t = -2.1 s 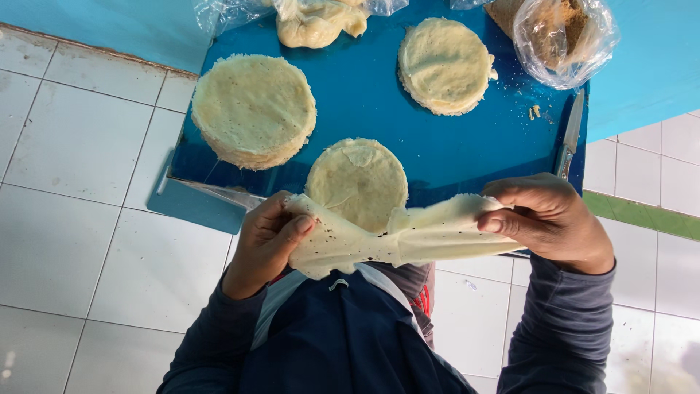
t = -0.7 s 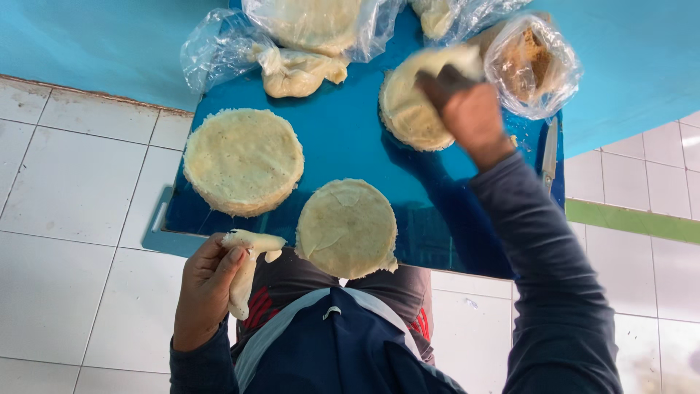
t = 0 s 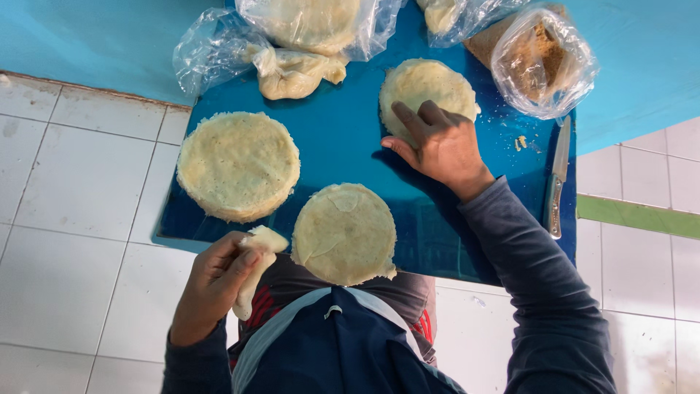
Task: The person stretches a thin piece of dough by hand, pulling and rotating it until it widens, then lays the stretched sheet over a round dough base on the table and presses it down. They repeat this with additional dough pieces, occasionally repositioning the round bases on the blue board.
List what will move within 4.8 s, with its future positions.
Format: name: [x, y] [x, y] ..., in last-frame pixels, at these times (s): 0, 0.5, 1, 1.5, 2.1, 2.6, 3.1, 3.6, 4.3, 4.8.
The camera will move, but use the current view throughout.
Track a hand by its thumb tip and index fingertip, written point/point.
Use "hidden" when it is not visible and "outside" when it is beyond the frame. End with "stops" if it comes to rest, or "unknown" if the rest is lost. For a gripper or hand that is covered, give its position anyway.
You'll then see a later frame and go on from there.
thin round dough sheet: [430, 98] [445, 108] [445, 108] hidden hidden hidden hidden hidden hidden hidden
thin round dough sheet: [256, 260] [391, 206] [387, 154] [455, 116] [430, 107] stops
left hand: [258, 253]/[268, 252] [400, 182]/[402, 166] [368, 124]/[369, 112] [426, 92]/[425, 83] [397, 79]/[392, 79] [396, 85]/[383, 77] [406, 68]/[393, 64] [399, 75]/[387, 56] [309, 270]/[319, 264] [335, 258]/[335, 244]
right hand: [386, 142]/[399, 105] [399, 215]/[367, 161] [406, 141]/[399, 137] [474, 79]/[473, 79] [429, 57]/[434, 50] [432, 67]/[436, 65] [424, 69]/[430, 60] [419, 84]/[424, 71] [349, 283]/[343, 264] [353, 297]/[364, 269]

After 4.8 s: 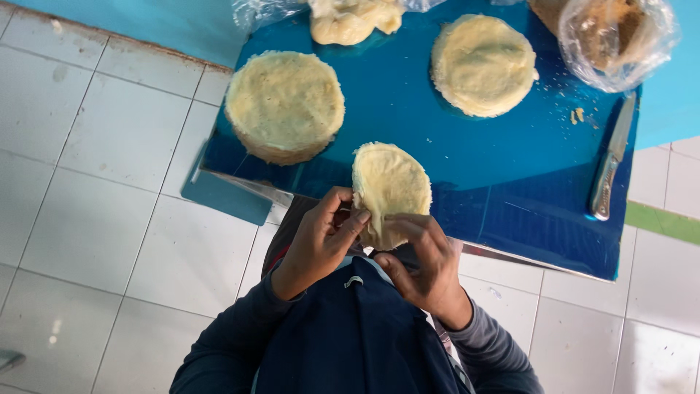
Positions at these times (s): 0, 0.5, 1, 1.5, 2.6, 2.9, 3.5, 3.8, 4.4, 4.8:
small stack of round dough sheets: [390, 194] [392, 193] [384, 194] [404, 129] [382, 141] [383, 147] [383, 146] [384, 147] [400, 120] [399, 122]
thin round dough sheet: hidden hidden [395, 207] [422, 113] [463, 105] [549, 102] [489, 56] [481, 61] stops
left hand: [365, 215]/[365, 203] [377, 234]/[367, 211] [370, 220]/[366, 212] [396, 138]/[398, 119] [345, 139]/[346, 113] [350, 138]/[350, 115] [356, 144]/[356, 128] [358, 143]/[361, 129] [372, 147]/[384, 127] [375, 150]/[385, 128]
right hand: [379, 254]/[395, 226] [388, 238]/[386, 225] [411, 217]/[412, 213] [415, 121]/[418, 117] [521, 59]/[509, 67] [625, 37]/[613, 36] [458, 69]/[460, 55] [436, 78]/[443, 62] [383, 172]/[400, 158] [389, 173]/[396, 155]

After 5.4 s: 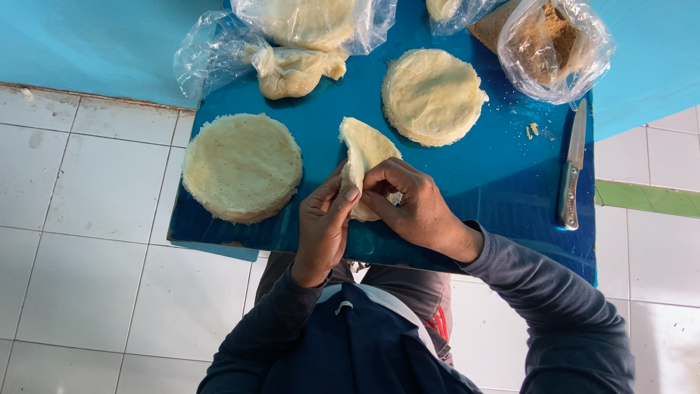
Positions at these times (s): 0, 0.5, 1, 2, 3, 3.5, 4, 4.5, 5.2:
small stack of round dough sheets: [366, 156] [367, 156] [362, 168] [357, 172] [361, 181] [360, 192] [354, 176] [348, 178] [352, 182]
thin round dough sheet: hidden hidden hidden [368, 186] [379, 163] [390, 174] [436, 138] [563, 92] [436, 85]
left hand: [350, 189]/[354, 161] [353, 191]/[359, 178] [352, 193]/[356, 185] [344, 188]/[351, 180] [346, 187]/[350, 177] [334, 183]/[334, 179] [317, 174]/[319, 168] [313, 174]/[322, 156] [317, 177]/[327, 164]
right hand: [361, 199]/[364, 187] [355, 214]/[365, 192] [370, 197]/[366, 191] [381, 175]/[374, 178] [383, 154]/[376, 148] [402, 139]/[399, 146] [494, 83]/[481, 93] [631, 34]/[599, 49] [412, 103]/[412, 92]

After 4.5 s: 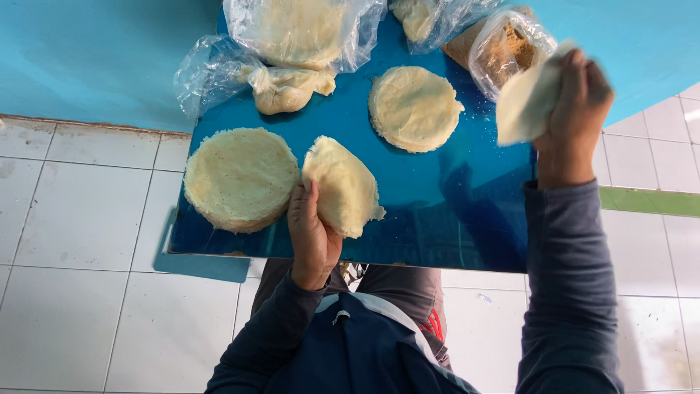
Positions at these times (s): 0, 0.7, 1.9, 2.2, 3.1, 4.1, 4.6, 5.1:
small stack of round dough sheets: [341, 187] [345, 191] [349, 185] [356, 180] [356, 181] [360, 183] [363, 190] [352, 193]
thin round dough sheet: [529, 101] [418, 97] [411, 108] [417, 106] stops
left hand: [307, 184]/[315, 167] [312, 187]/[320, 175] [312, 188]/[328, 169] [335, 195]/[344, 168] [355, 200]/[347, 173] [352, 202]/[351, 180] [359, 203]/[355, 184] [324, 194]/[331, 182]
right hand: [580, 49]/[555, 62] [396, 115]/[396, 104] [424, 87]/[432, 49] [371, 201]/[375, 171] [365, 200]/[364, 196] [366, 196]/[366, 196] [382, 179]/[376, 179] [382, 174]/[382, 168]

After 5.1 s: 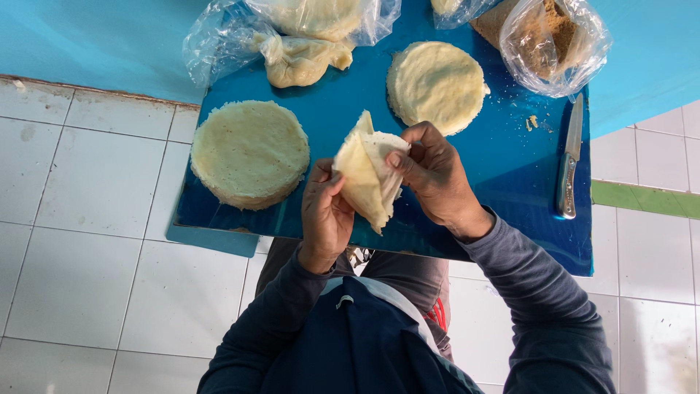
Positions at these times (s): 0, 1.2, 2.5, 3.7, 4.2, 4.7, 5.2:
thin round dough sheet: [386, 156] [417, 158] [435, 80] [438, 85] stops
left hand: [333, 175]/[341, 162] [325, 168]/[333, 160] [334, 174]/[346, 167] [355, 180]/[365, 157] [351, 181]/[364, 164] [362, 185]/[366, 164] [364, 193]/[363, 158]
right hand: [395, 158]/[395, 151] [440, 129]/[440, 125] [412, 106]/[415, 91] [383, 189]/[380, 181] [380, 190]/[379, 185] [379, 177]/[378, 174] [376, 193]/[375, 182]

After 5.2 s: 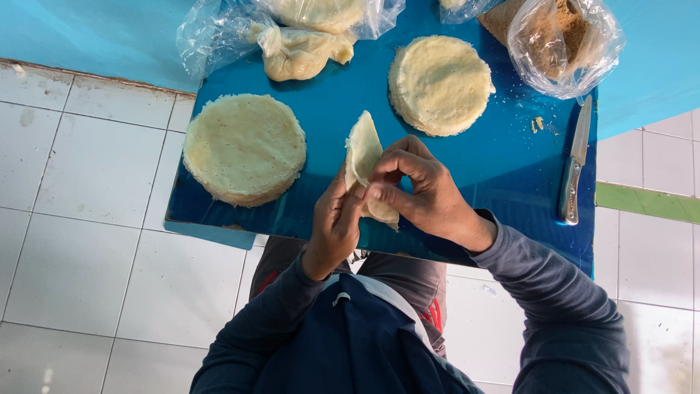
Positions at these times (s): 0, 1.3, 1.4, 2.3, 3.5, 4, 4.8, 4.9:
small stack of round dough sheets: [366, 166] [370, 178] [364, 185] [357, 172] [345, 171] [360, 169] [350, 153] [352, 151]
thin round dough sheet: hidden [387, 151] [375, 172] [405, 159] [438, 78] [440, 83] stops
left hand: [362, 191]/[362, 156] [348, 183]/[348, 153] [355, 179]/[349, 163] [334, 175]/[331, 164] [316, 167]/[321, 159] [325, 168]/[336, 167] [332, 164]/[349, 145] [332, 163]/[349, 146]
right hand: [373, 193]/[373, 181] [393, 169]/[391, 160] [384, 192]/[380, 179] [410, 129]/[412, 127] [424, 99]/[421, 80] [396, 140]/[406, 110] [362, 194]/[354, 167] [363, 195]/[350, 175]

